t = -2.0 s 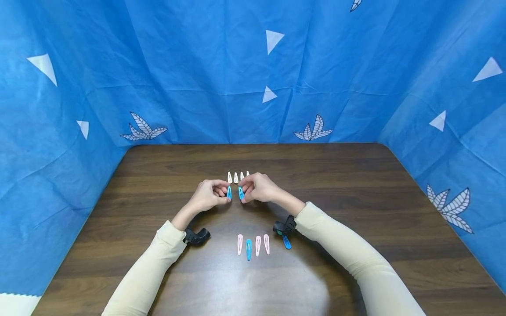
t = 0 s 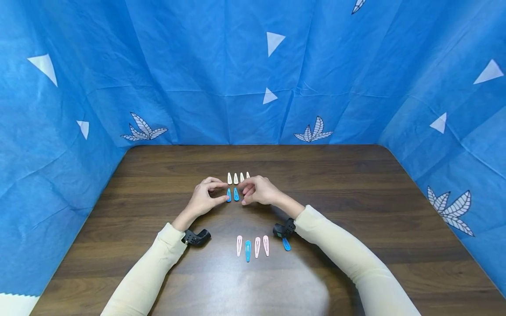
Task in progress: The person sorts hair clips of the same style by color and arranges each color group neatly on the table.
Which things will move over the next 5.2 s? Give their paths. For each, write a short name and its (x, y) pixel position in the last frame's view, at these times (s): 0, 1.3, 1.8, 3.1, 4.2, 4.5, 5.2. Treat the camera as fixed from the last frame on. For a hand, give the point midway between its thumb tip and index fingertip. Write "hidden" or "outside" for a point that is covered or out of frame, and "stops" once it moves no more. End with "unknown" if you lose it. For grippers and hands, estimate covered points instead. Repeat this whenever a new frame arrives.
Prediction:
blue snap hair clip: (286, 244) (286, 244) (286, 244) (286, 244) (285, 235) (283, 226) (255, 191)
right hand: (239, 196) (284, 228) (287, 239) (284, 243) (282, 237) (281, 226) (253, 191)

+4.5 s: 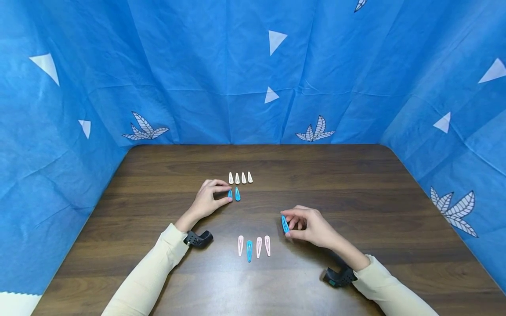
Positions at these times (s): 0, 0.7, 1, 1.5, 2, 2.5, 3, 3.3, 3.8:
blue snap hair clip: (285, 226) (256, 191) (250, 189) (246, 194) stops
right hand: (283, 226) (255, 191) (248, 189) (244, 193) stops

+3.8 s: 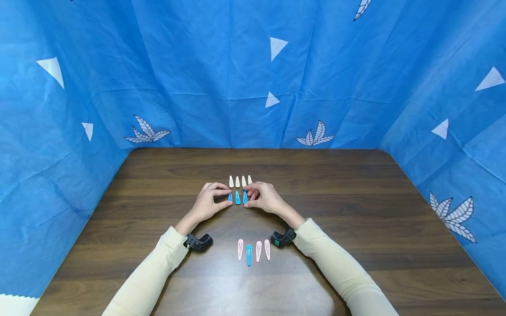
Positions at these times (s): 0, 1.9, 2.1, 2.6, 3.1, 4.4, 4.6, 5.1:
blue snap hair clip: (249, 255) (249, 255) (249, 255) (249, 255) (249, 254) (258, 195) (257, 192) (254, 194)
right hand: (243, 198) (247, 259) (247, 259) (247, 261) (247, 260) (257, 198) (255, 194) (252, 196)

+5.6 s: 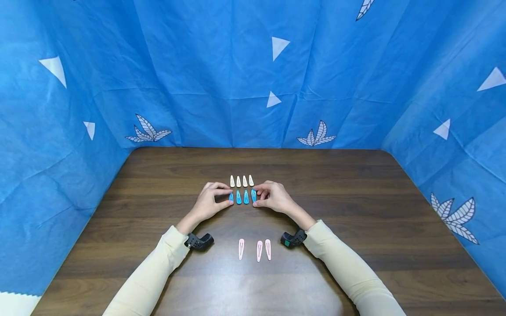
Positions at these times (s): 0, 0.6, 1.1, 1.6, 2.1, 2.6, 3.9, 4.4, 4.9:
pink snap hair clip: (241, 248) (241, 248) (241, 248) (241, 248) (241, 248) (241, 248) (241, 248) (242, 249) (235, 227)
pink snap hair clip: (259, 250) (259, 250) (259, 250) (259, 250) (259, 250) (259, 250) (259, 250) (259, 251) (257, 229)
left hand: (231, 197) (231, 198) (231, 198) (231, 198) (229, 196) (234, 225) (243, 254) (243, 254) (235, 231)
right hand: (252, 197) (252, 197) (252, 197) (252, 197) (258, 202) (262, 230) (258, 258) (257, 256) (255, 233)

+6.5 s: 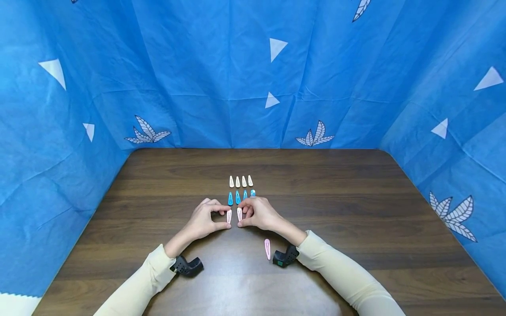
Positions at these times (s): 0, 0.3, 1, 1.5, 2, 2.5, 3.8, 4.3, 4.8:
pink snap hair clip: (267, 248) (267, 248) (267, 248) (267, 248) (267, 248) (267, 248) (267, 250) (265, 240) (256, 214)
right hand: (237, 219) (237, 219) (239, 219) (258, 232) (268, 251) (267, 254) (264, 255) (262, 243) (253, 217)

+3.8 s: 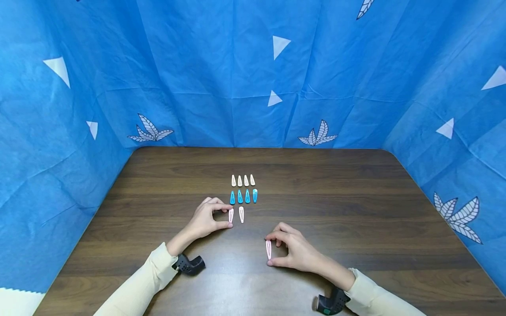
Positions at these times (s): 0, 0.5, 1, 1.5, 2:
pink snap hair clip: (269, 249) (267, 239) (257, 213) (252, 211) (251, 214)
right hand: (265, 254) (264, 242) (255, 217) (249, 214) (247, 217)

